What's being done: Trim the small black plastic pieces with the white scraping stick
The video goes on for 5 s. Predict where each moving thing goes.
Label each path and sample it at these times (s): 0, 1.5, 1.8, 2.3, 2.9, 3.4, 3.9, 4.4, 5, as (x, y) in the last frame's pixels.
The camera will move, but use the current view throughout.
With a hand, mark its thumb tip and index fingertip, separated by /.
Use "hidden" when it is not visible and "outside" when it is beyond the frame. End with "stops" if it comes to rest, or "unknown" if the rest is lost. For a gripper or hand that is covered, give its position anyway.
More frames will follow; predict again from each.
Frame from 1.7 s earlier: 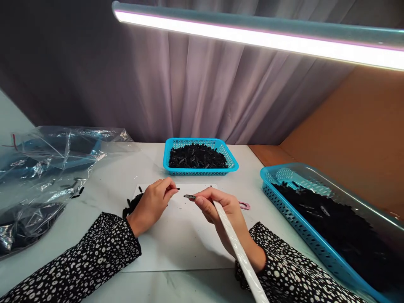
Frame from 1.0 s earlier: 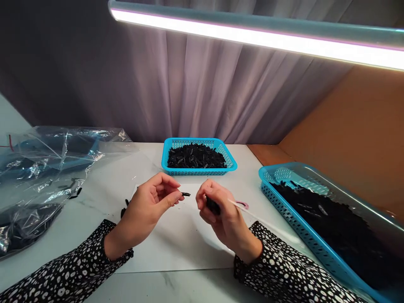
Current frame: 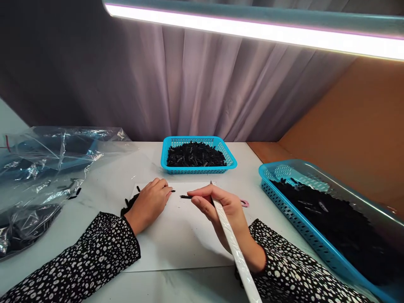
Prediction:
white scraping stick: (235, 247) (244, 245) (242, 245) (250, 241) (246, 241) (225, 242) (190, 159) (228, 247) (227, 251)
small black plastic piece: hidden hidden hidden hidden (174, 198) (180, 200) (181, 207) stops
left hand: (168, 192)/(172, 195) (180, 191)/(178, 189) (179, 195)/(180, 199) (162, 203)/(163, 206) (178, 198)/(176, 191) (183, 200)/(181, 200) (182, 207)/(182, 206) (182, 207)/(184, 203) (183, 209)/(185, 204)
right hand: (189, 197)/(186, 198) (191, 195)/(188, 192) (189, 193)/(186, 199) (194, 192)/(191, 200) (193, 192)/(192, 202) (184, 198)/(185, 211) (175, 141)/(179, 142) (193, 217)/(196, 218) (191, 220)/(191, 221)

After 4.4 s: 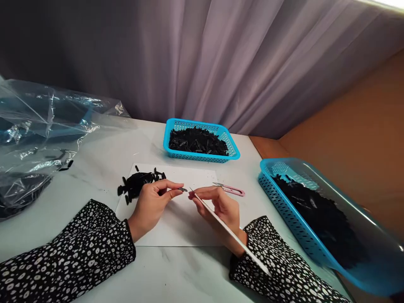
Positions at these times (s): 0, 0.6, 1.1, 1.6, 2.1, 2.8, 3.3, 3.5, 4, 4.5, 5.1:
white scraping stick: (229, 231) (227, 235) (216, 249) (229, 235) (228, 239) (240, 221) (207, 222) (205, 193) (220, 186) (197, 190) (195, 198)
left hand: (183, 190)/(185, 187) (184, 191)/(186, 187) (187, 194)/(183, 197) (185, 191)/(182, 192) (183, 191)/(182, 193) (185, 193)/(183, 193) (191, 186)/(184, 190) (198, 153)/(183, 153) (182, 153)/(186, 135) (184, 170)/(192, 142) (181, 176)/(189, 135)
right hand: (194, 201)/(197, 202) (192, 203)/(192, 204) (195, 201)/(187, 206) (194, 201)/(196, 206) (192, 203)/(192, 207) (201, 188)/(199, 190) (190, 188)/(184, 189) (190, 157)/(185, 163) (186, 146)/(183, 151) (180, 160)/(174, 169) (178, 167)/(171, 168)

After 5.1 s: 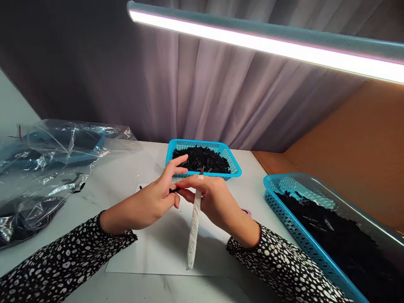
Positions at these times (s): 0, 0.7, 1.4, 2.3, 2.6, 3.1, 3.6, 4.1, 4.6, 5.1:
white scraping stick: (196, 221) (204, 210) (210, 222) (264, 187) (218, 227) (232, 228) (241, 226) (231, 201) (213, 224) (220, 229)
small black plastic piece: (174, 190) (186, 177) (188, 180) hidden hidden hidden hidden hidden hidden hidden
small black plastic piece: hidden hidden hidden (176, 174) (181, 178) (189, 177) (191, 180) hidden hidden hidden
left hand: (181, 197)/(188, 158) (177, 177)/(181, 178) (180, 178)/(180, 187) (184, 170)/(183, 166) (185, 174)/(178, 166) (172, 193)/(181, 191) (161, 197)/(162, 200) (184, 182)/(181, 191) (186, 181)/(181, 181) (186, 181)/(190, 175)
right hand: (178, 189)/(173, 190) (189, 181)/(186, 181) (187, 185)/(185, 177) (214, 162)/(216, 172) (186, 185)/(187, 180) (192, 175)/(192, 179) (197, 177)/(193, 180) (195, 172)/(198, 184) (190, 183)/(186, 181) (190, 184)/(188, 182)

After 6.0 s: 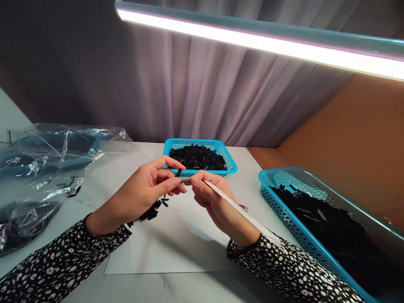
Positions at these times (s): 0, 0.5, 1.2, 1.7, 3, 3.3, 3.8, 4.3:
white scraping stick: (240, 210) (214, 233) (222, 229) (246, 226) (223, 229) (223, 229) (237, 211) (255, 192)
small black plastic piece: (178, 173) (180, 176) (181, 183) (184, 181) hidden hidden hidden hidden
left hand: (183, 176)/(184, 172) (187, 182)/(185, 176) (180, 182)/(182, 166) (159, 200)/(164, 200) (183, 183)/(179, 176) (179, 176)/(175, 173) (178, 174)/(178, 174) (180, 176)/(178, 177)
right hand: (190, 178)/(197, 192) (188, 184)/(190, 192) (184, 183)/(179, 182) (188, 176)/(192, 190) (185, 182)/(181, 183) (186, 180)/(183, 180) (190, 173)/(195, 188) (201, 166)/(205, 183)

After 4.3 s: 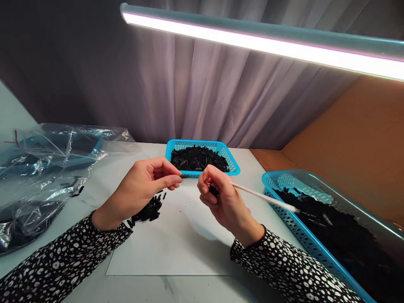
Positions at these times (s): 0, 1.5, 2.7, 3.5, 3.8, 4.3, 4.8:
white scraping stick: (260, 195) (248, 213) (230, 236) (248, 210) (242, 211) (219, 228) (222, 232)
small black plastic piece: hidden hidden hidden (176, 171) (183, 178) (186, 182) (188, 183)
left hand: (183, 177)/(181, 178) (176, 181)/(175, 187) (186, 179)/(180, 176) (178, 167)/(175, 160) (180, 173)/(181, 164) (181, 179)/(183, 166) (184, 180)/(182, 167)
right hand: (205, 168)/(208, 185) (193, 177)/(195, 187) (188, 186)/(183, 181) (195, 176)/(198, 187) (196, 175)/(197, 187) (189, 185)/(185, 179) (189, 185)/(187, 184)

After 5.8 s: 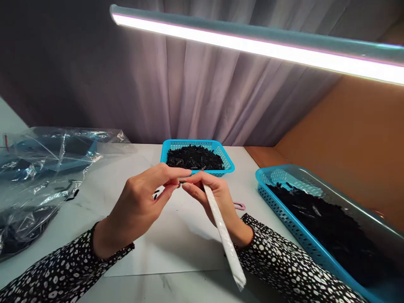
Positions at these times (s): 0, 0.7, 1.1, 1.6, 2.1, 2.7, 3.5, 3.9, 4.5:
white scraping stick: (222, 231) (336, 237) (201, 171) (180, 168) (200, 219) (213, 216) (219, 218) (230, 208) (222, 218)
handful of black plastic pieces: hidden hidden hidden (133, 199) (166, 184) (166, 189) (169, 191) (170, 178) (163, 178)
left hand: (176, 182)/(192, 175) (152, 234)/(155, 195) (152, 210)/(157, 212) (137, 190)/(138, 196) (177, 171)/(174, 177) (178, 172)/(178, 182) (181, 173)/(182, 183) (182, 174)/(180, 175) (185, 178)/(179, 180)
right hand: (181, 185)/(180, 189) (300, 206)/(318, 223) (189, 154)/(192, 161) (168, 151)/(173, 161) (171, 187)/(175, 181) (185, 182)/(187, 179) (189, 178)/(189, 180) (193, 174)/(194, 184) (186, 181)/(185, 177)

